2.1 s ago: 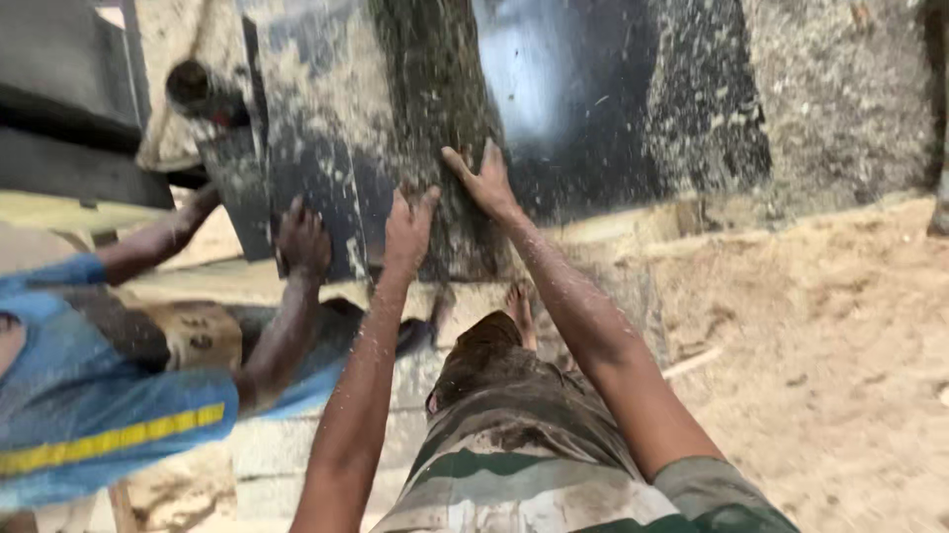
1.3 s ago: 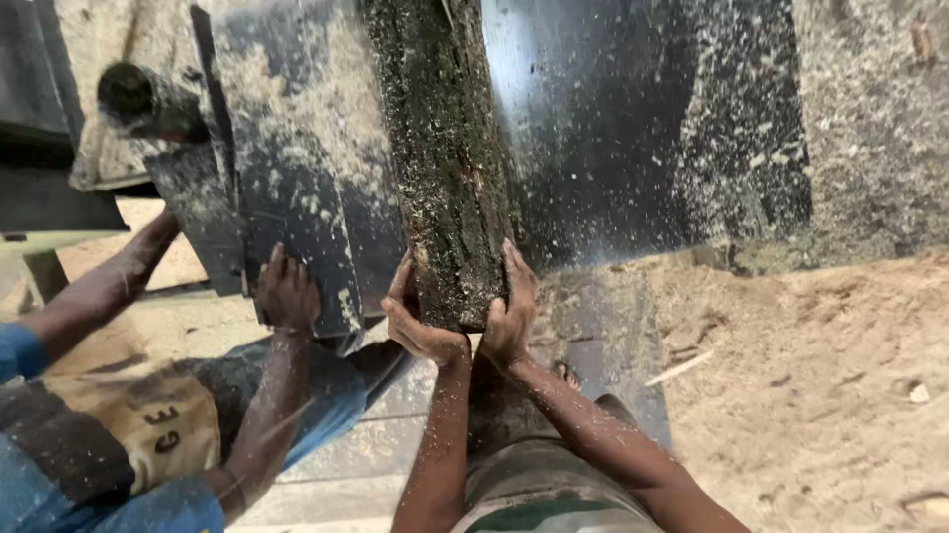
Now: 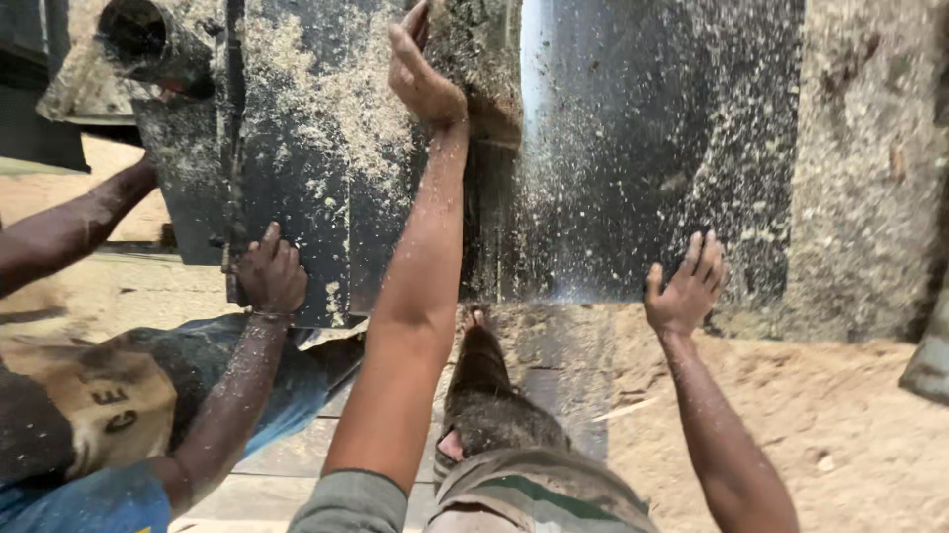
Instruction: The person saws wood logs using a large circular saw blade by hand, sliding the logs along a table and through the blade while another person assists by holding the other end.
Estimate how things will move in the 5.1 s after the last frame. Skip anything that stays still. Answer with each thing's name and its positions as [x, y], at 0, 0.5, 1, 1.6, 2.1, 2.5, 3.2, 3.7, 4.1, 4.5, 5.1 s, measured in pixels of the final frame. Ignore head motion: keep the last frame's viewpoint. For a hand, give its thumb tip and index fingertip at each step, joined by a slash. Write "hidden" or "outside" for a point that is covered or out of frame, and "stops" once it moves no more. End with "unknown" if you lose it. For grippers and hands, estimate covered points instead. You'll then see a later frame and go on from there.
dark rough-barked log: [474, 44] [490, 14] outside hidden hidden hidden [683, 287] [598, 374] [451, 418] [438, 356] [471, 189]
right hand: [660, 263]/[701, 235] [662, 254]/[704, 226] [556, 282]/[587, 240] [744, 369]/[820, 371] [674, 458]/[664, 463] [696, 416]/[683, 412] [654, 326]/[708, 291] [586, 404]/[625, 360] [496, 450]/[518, 391] [488, 361]/[514, 315] [629, 211]/[660, 161]

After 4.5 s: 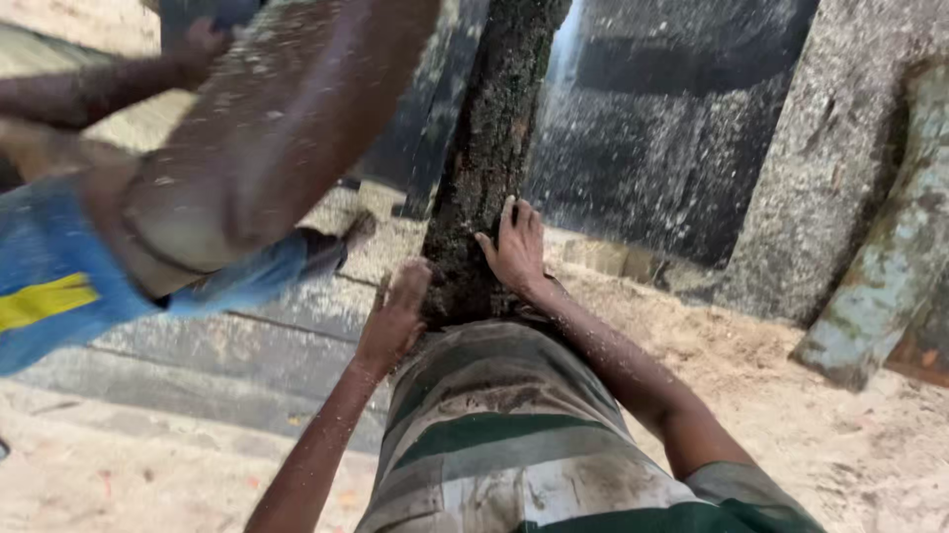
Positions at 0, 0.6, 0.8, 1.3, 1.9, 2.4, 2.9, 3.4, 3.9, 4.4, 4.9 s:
dark rough-barked log: [489, 148] [551, 14] outside outside hidden hidden hidden hidden hidden hidden hidden
pale lichen-spotted log: [890, 237] [890, 237] [890, 237] [890, 237] [847, 157] [650, 129] [542, 98] [511, 101] [484, 213] [488, 185] [512, 88]
left hand: [425, 319]/[417, 272] [483, 95]/[489, 62] [479, 163]/[491, 140] [406, 329]/[401, 321] [406, 365]/[399, 360] [557, 274]/[527, 256] [553, 273]/[485, 237] [537, 273]/[513, 238] [474, 398]/[443, 338] [478, 375]/[457, 322] [493, 289]/[488, 262]
right hand: [478, 238]/[513, 200] [643, 124]/[685, 79] [803, 102]/[882, 58] [789, 232]/[807, 218] [770, 202]/[862, 226] [666, 230]/[674, 225] [574, 248]/[563, 249] [522, 236]/[543, 207] [462, 355]/[505, 304] [460, 331]/[509, 286] [478, 239]/[522, 198]

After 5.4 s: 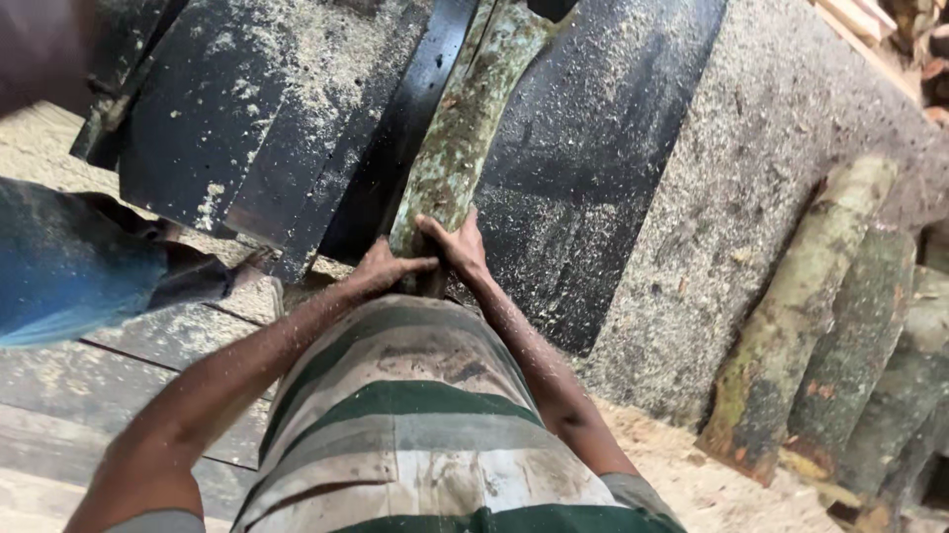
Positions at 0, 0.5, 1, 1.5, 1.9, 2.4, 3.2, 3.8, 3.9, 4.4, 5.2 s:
pale lichen-spotted log: [467, 126] [469, 106] [455, 88] [461, 62] [479, 29] [511, 11] [511, 11] [390, 320] [372, 319] [382, 277] [398, 212]
left hand: [434, 265]/[414, 246] [450, 207]/[422, 187] [441, 203]/[407, 219] [451, 167]/[397, 184] [470, 113]/[430, 129] [339, 332]/[331, 326] [313, 366]/[304, 351] [320, 478]/[301, 421] [306, 493]/[286, 433] [324, 431]/[295, 389] [379, 343]/[332, 276]
right hand: [422, 220]/[462, 204] [442, 165]/[464, 154] [469, 177]/[457, 178] [473, 136]/[460, 141] [507, 74]/[498, 86] [499, 98]/[535, 83] [511, 227]/[548, 223] [336, 409]/[396, 371] [312, 443]/[371, 396] [325, 395]/[381, 359] [362, 283]/[416, 256]

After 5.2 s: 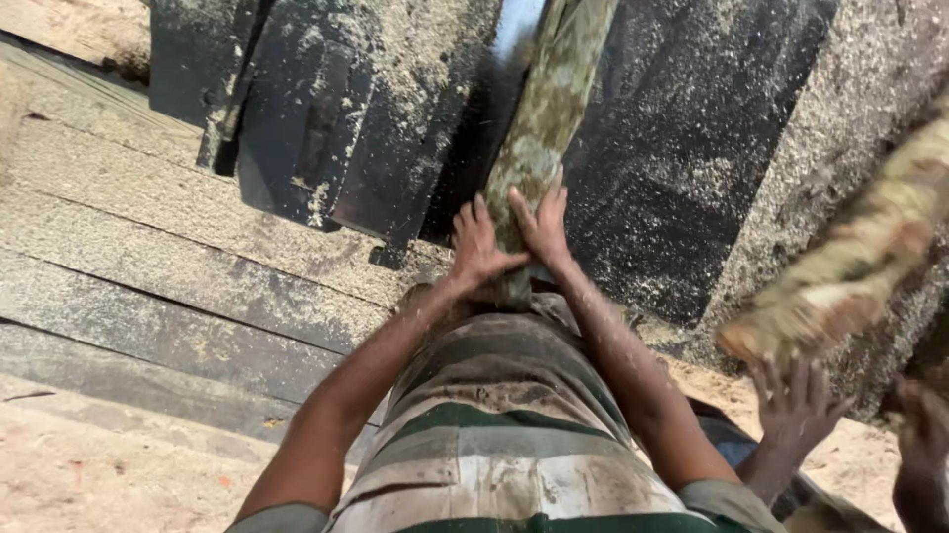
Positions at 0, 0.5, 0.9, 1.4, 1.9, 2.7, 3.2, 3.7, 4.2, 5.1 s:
pale lichen-spotted log: [546, 118] [548, 111] [560, 91] [589, 21] [615, 124] [615, 124] [615, 124] [608, 152] [538, 194] [570, 80]
long black guide bar: [430, 133] [430, 133] [430, 133] [430, 133] [430, 133] [457, 182] [437, 145] [486, 94] stops
left hand: [526, 261]/[476, 196] [517, 263]/[487, 182] [498, 200]/[508, 136] [510, 181]/[499, 160] [380, 253]/[400, 251] [422, 348]/[387, 328] [348, 273]/[389, 265] [445, 318]/[441, 325] [461, 334]/[449, 316] [552, 210]/[519, 131]
right hand: [513, 196]/[561, 168] [542, 199]/[569, 183] [565, 157]/[580, 141] [611, 36]/[620, 32] [563, 82]/[583, 83] [471, 223]/[464, 223] [435, 142]/[458, 126] [568, 161]/[647, 139] [472, 257]/[544, 239] [515, 109]/[578, 108]

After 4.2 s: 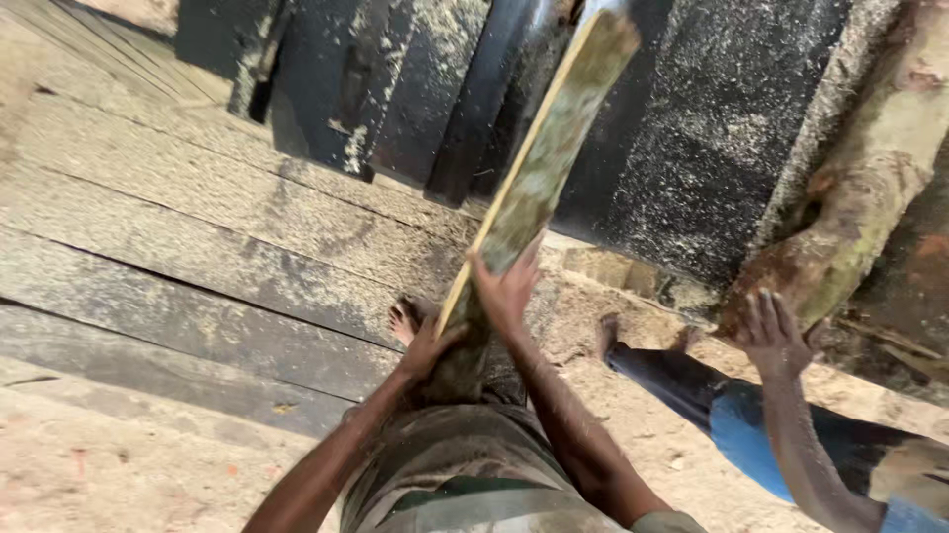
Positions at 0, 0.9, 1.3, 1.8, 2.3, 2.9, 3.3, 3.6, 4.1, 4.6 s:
pale lichen-spotted log: [534, 185] [562, 69] [556, 72] [562, 31] outside hidden hidden hidden hidden hidden
long crooked yellowish log: [860, 170] [860, 170] [860, 170] [860, 170] [860, 170] [730, 206] [722, 197] [643, 214] [582, 241] [534, 252]
left hand: [463, 328]/[453, 311] [549, 201]/[512, 123] [496, 215]/[502, 169] [511, 137]/[518, 93] [512, 88]/[503, 68] [675, 340]/[640, 344] [630, 284]/[633, 290] [514, 273]/[505, 269] [498, 413]/[498, 380] [484, 450]/[481, 422]
right hand: [471, 251]/[543, 231] [510, 102]/[575, 98] [545, 167]/[556, 158] [567, 99]/[576, 98] [738, 301]/[746, 286] [696, 332]/[683, 319] [643, 296]/[669, 291] [534, 292]/[547, 286] [515, 404]/[549, 369] [497, 436]/[516, 400]

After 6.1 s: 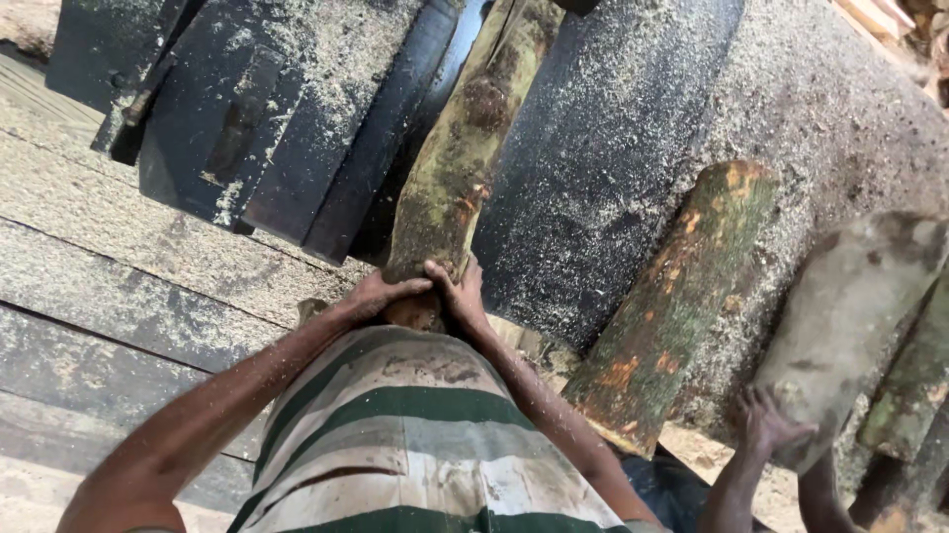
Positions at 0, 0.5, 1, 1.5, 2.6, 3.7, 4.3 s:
long crooked yellowish log: [467, 148] [521, 76] [552, 33] [548, 12] [573, 74] [446, 276] [434, 314]
left hand: [423, 286]/[419, 279] [502, 193]/[467, 201] [553, 114]/[500, 112] [377, 296]/[366, 292] [313, 382]/[303, 369] [358, 399]/[354, 364] [349, 508]/[328, 437]
right hand: [429, 267]/[457, 248] [504, 161]/[511, 159] [562, 115]/[566, 112] [584, 42]/[574, 55] [556, 281]/[561, 271] [412, 371]/[403, 357] [401, 442]/[414, 420]

